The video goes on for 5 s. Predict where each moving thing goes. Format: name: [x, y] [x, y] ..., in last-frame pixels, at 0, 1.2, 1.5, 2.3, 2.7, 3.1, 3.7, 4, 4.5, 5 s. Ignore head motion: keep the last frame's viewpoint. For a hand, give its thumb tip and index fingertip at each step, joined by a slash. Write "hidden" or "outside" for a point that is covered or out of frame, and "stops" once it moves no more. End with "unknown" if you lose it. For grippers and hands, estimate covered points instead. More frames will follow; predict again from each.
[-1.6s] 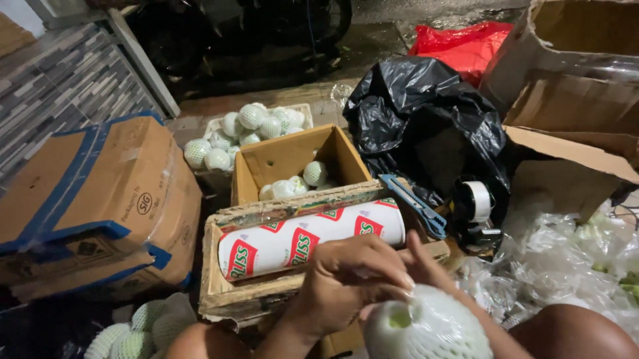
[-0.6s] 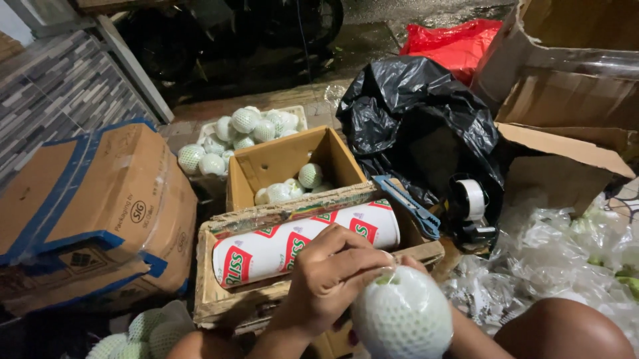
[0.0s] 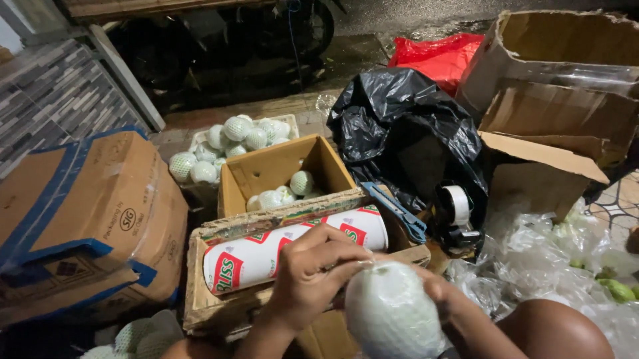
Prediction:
guava in white foam net and clear film: [392, 309] [421, 258] [445, 226] [411, 171] [422, 168] [422, 168] [465, 184] [473, 191] [459, 201] [457, 199]
left hand: [368, 261]/[371, 254] [411, 268]/[391, 246] [433, 233]/[422, 213] [419, 177]/[392, 181] [434, 177]/[400, 175] [440, 172]/[399, 177] [489, 204]/[437, 176] [494, 210]/[445, 177] [462, 211]/[432, 191] [442, 206]/[429, 191]
right hand: [417, 306]/[369, 260] [407, 290]/[446, 233] [449, 268]/[477, 185] [453, 205]/[452, 230] [470, 243]/[459, 263] [462, 296]/[466, 295] [490, 209]/[495, 215] [486, 213]/[493, 218] [477, 220]/[484, 230] [524, 213]/[528, 208]

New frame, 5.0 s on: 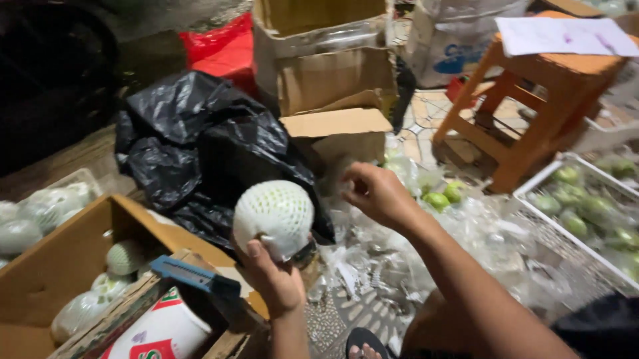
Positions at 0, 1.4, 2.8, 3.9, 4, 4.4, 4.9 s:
guava in white foam net and clear film: [273, 219] [325, 237] [320, 233] [304, 245] [304, 243] [299, 251] [304, 248]
left hand: [254, 244]/[245, 221] [288, 232]/[293, 223] [296, 242]/[303, 218] [255, 240]/[269, 229] [255, 237]/[269, 227] [239, 235]/[249, 223] [253, 233]/[257, 224]
right hand: [341, 197]/[342, 191] [353, 201]/[314, 203] [343, 203]/[310, 205] [331, 207]/[289, 219] [344, 200]/[292, 215] [321, 255]/[308, 213] [332, 236]/[301, 215]

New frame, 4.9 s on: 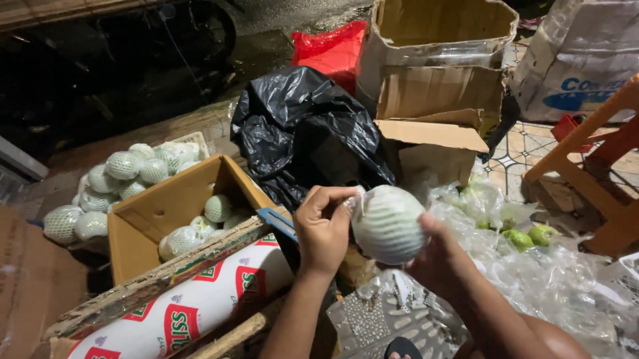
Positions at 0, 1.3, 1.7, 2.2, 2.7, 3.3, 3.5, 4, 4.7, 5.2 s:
guava in white foam net and clear film: [388, 225] [408, 234] [391, 224] [418, 209] [328, 170] [341, 171] [333, 172] [340, 177] [380, 192] [379, 202]
left hand: [349, 201]/[356, 193] [382, 199]/[383, 194] [354, 201]/[364, 191] [392, 188]/[399, 204] [327, 178]/[307, 181] [343, 183]/[320, 180] [333, 186]/[312, 184] [341, 178]/[313, 173] [377, 196]/[354, 180] [380, 198]/[355, 191]
right hand: [418, 220]/[387, 200] [433, 197]/[377, 215] [396, 259]/[412, 196] [425, 254]/[446, 163] [380, 203]/[377, 228] [377, 231]/[378, 243] [378, 249]/[379, 260] [389, 238]/[379, 235] [397, 207]/[394, 172] [393, 213]/[393, 184]

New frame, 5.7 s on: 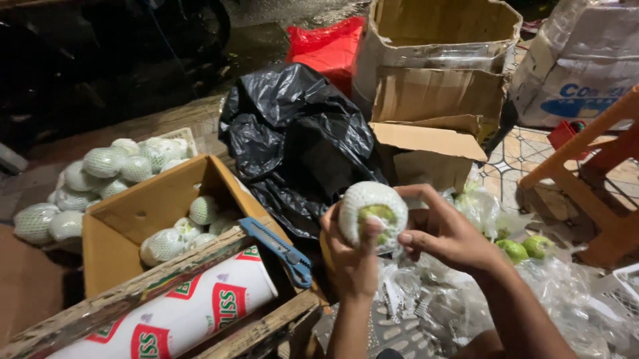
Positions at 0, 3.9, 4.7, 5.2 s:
guava in white foam net and clear film: [372, 216] [231, 204] stops
guava in white foam net: hidden outside [319, 316] [321, 314]
left hand: [371, 222]/[343, 205] outside [96, 292]/[98, 276] [111, 277]/[116, 282]
right hand: [400, 238]/[391, 202] outside/[193, 321] [341, 292]/[302, 298] [339, 306]/[308, 272]

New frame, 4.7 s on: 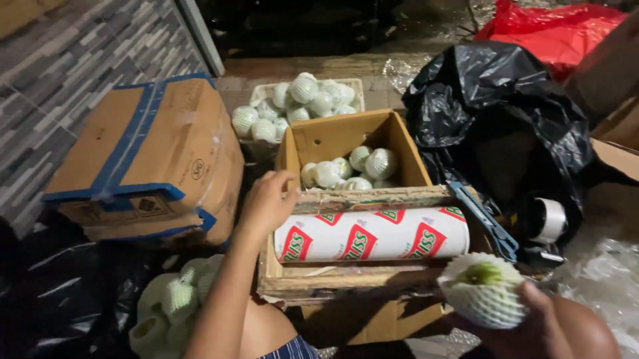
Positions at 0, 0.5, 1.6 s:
guava in white foam net: [483, 290] [495, 289] [436, 269]
left hand: [295, 189]/[294, 178] [304, 183]/[305, 188] [414, 217]/[392, 219]
right hand: [523, 281]/[463, 268] [536, 292]/[479, 250] [423, 289]/[419, 253]

